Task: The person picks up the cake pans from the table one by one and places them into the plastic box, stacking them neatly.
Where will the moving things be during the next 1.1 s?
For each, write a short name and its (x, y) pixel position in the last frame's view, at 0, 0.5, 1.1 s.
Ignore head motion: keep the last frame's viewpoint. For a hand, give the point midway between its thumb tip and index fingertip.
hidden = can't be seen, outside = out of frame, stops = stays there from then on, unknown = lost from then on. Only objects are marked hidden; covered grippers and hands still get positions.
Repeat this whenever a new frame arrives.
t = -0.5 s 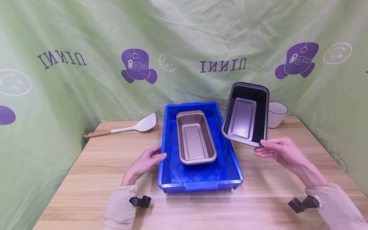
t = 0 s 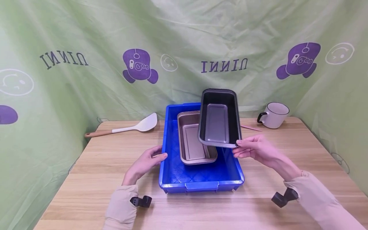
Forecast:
black rectangular cake pan: (220, 118) (199, 131) (196, 135)
right hand: (236, 147) (218, 153) (214, 155)

